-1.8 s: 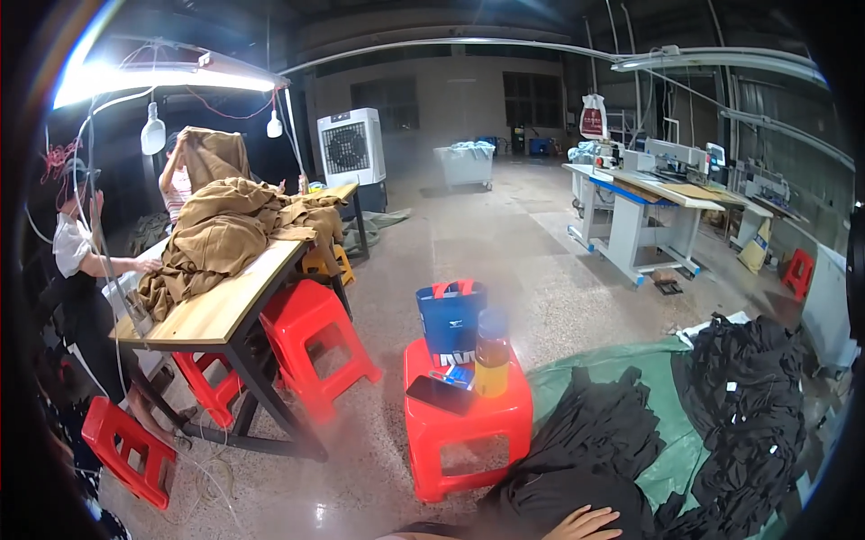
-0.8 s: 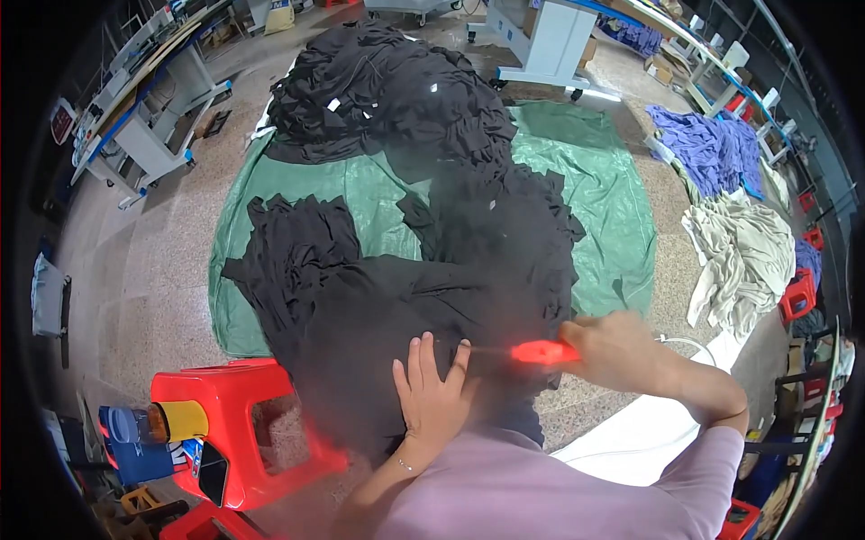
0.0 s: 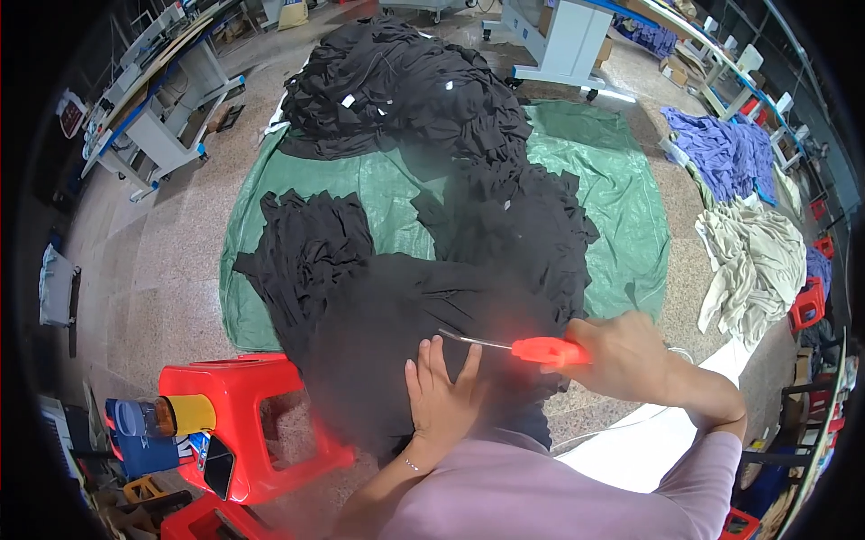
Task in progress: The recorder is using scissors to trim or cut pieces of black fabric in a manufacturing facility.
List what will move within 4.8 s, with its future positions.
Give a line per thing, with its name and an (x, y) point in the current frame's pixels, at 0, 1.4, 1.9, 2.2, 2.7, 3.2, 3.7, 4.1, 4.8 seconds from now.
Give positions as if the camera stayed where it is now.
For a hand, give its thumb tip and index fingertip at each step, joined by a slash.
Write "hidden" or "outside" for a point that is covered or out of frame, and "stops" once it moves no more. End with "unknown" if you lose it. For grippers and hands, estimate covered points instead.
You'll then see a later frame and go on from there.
red air blow gun with metal nozzle: (546, 351) (438, 282) (437, 282) (431, 283) (440, 282) (434, 279) hidden hidden (427, 292)
right hand: (551, 369)/(585, 346) (450, 289)/(431, 267) (450, 289)/(434, 268) (448, 288)/(434, 269) (447, 291)/(436, 273) (450, 288)/(437, 267) (440, 290)/(427, 269) (438, 285)/(425, 263) (442, 299)/(425, 275)

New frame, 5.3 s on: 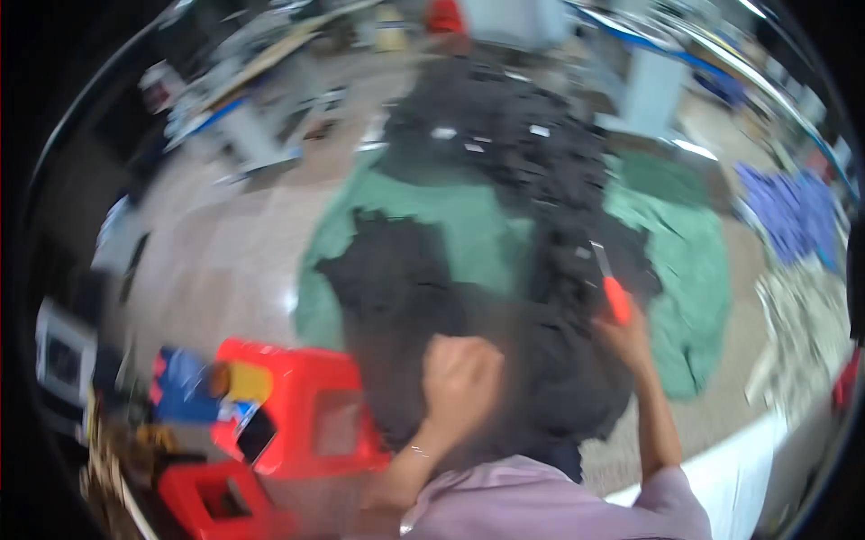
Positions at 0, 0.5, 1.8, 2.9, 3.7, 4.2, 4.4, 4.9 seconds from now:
red air blow gun with metal nozzle: (616, 298) (590, 296) (572, 461) (537, 470) (553, 474) (580, 473) (578, 477) (644, 455)
black garment: (507, 371) (528, 372) (513, 372) stops
left hand: (494, 353)/(490, 351) (494, 323)/(485, 310) (457, 421)/(459, 419) (459, 384)/(470, 385) (493, 380)/(492, 401) (513, 386)/(519, 402) (526, 385)/(534, 397) (557, 427)/(552, 380)
right hand: (597, 319)/(613, 290) (575, 327)/(577, 287) (559, 475)/(567, 438) (522, 476)/(541, 461) (543, 481)/(556, 467) (558, 476)/(575, 463) (562, 479)/(577, 469) (625, 451)/(637, 443)

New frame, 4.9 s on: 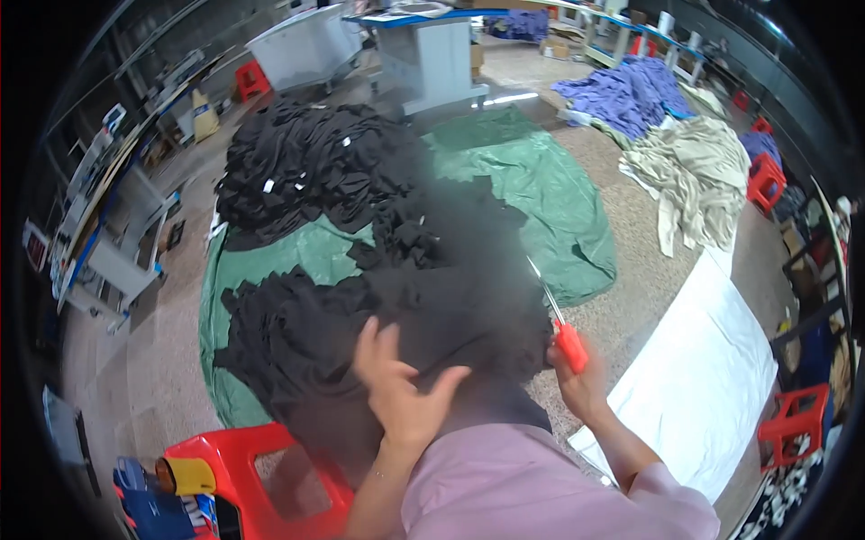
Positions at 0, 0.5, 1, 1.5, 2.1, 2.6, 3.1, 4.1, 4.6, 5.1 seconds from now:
red air blow gun with metal nozzle: (570, 346) (594, 320) (577, 309) (447, 320) (435, 321) (444, 326) (444, 330) (425, 371) (423, 368) (440, 325)
black garment: (430, 337) (353, 340) (109, 207) hidden hidden hidden hidden hidden hidden hidden
left hand: (451, 369)/(401, 324) (305, 244)/(313, 236) unknown
right hand: (547, 354)/(555, 340) (579, 322)/(578, 318) (564, 313)/(567, 296) (453, 337)/(460, 298) (436, 327)/(447, 296) (445, 331)/(453, 301) (446, 341)/(451, 305) (438, 365)/(427, 337) (432, 365)/(421, 336) (425, 357)/(416, 332)

